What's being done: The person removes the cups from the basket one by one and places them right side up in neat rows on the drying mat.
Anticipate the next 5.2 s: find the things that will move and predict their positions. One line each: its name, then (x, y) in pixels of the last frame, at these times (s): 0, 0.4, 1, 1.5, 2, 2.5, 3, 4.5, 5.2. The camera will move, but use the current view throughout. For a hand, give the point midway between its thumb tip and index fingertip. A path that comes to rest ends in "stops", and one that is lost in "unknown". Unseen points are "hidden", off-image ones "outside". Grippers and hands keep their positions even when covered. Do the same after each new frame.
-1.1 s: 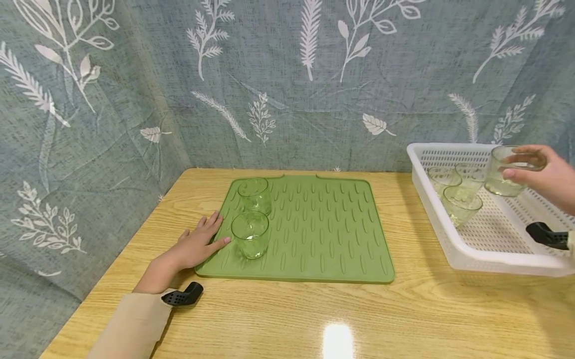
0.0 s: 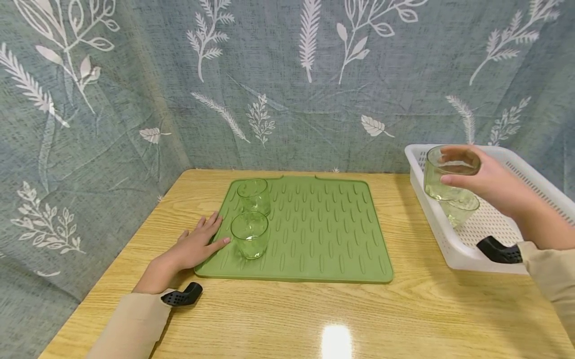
clear green glass cup: (446, 174) (415, 175) (382, 170) (356, 171) (336, 177) (318, 186) (307, 195) (299, 199) (299, 200)
right hand: (422, 165) (391, 165) (361, 160) (339, 161) (318, 168) (301, 178) (290, 186) stops

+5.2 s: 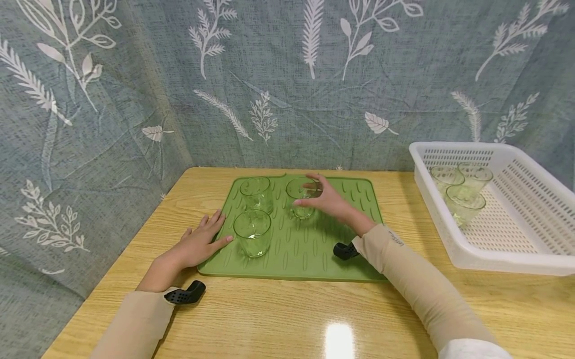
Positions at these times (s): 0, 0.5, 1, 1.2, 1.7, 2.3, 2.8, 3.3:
right hand: (290, 187) (305, 176) (319, 170) (325, 168) (355, 161) (401, 149) (436, 137) (455, 137)

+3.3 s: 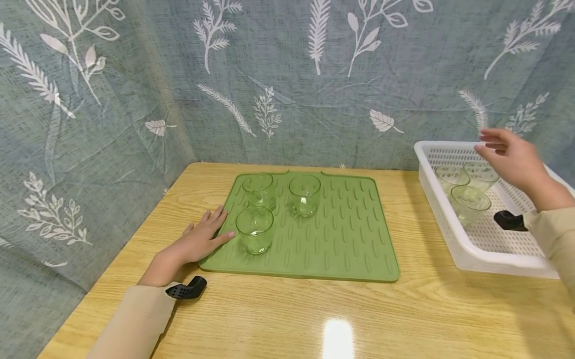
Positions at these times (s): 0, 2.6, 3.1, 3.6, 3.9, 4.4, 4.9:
clear green glass cup: (479, 179) hidden hidden (499, 170) (505, 168) (516, 158) (514, 159)

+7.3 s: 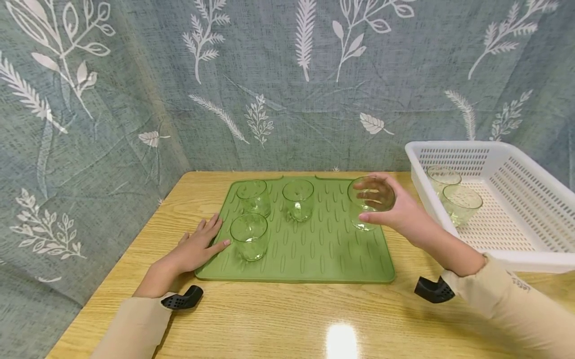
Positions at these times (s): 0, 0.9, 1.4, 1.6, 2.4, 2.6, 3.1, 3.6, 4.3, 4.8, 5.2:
clear green glass cup: (368, 203) (320, 236) (304, 242) (301, 242) stops
right hand: (346, 197) (300, 229) (286, 234) (284, 235) (284, 235) (288, 233) (311, 223) (337, 214) (395, 214) (432, 208) (448, 197)

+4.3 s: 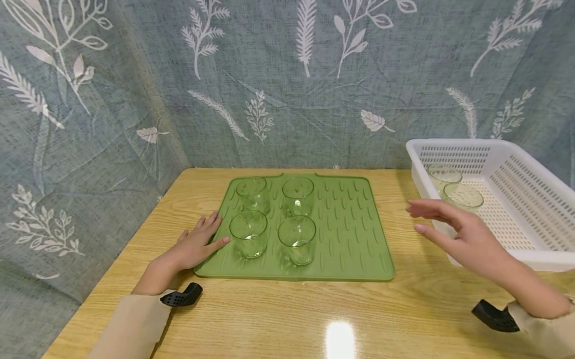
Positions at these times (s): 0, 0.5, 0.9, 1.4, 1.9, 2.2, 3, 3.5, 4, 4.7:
clear green glass cup: (463, 198) (463, 198) (463, 198) (463, 198) (463, 202) (461, 202) (464, 203) (473, 202) (476, 195) (453, 185)
right hand: (396, 213) (433, 206) (449, 195) (452, 193) (447, 195) (445, 199) (447, 194) (456, 195) (458, 187) (443, 176)

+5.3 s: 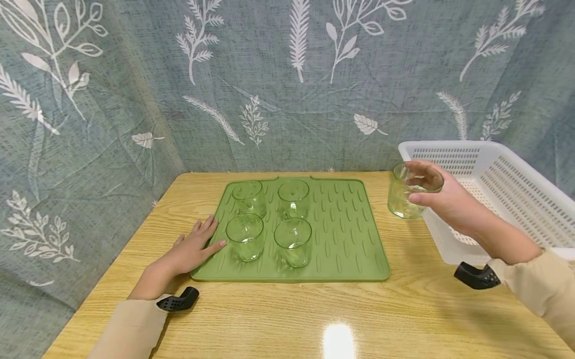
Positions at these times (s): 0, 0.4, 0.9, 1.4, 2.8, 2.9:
clear green glass cup: (410, 190) (392, 191) (370, 189) (350, 198) (342, 202) (342, 202)
right hand: (388, 181) (371, 181) (350, 180) (331, 190) (327, 194) (327, 194)

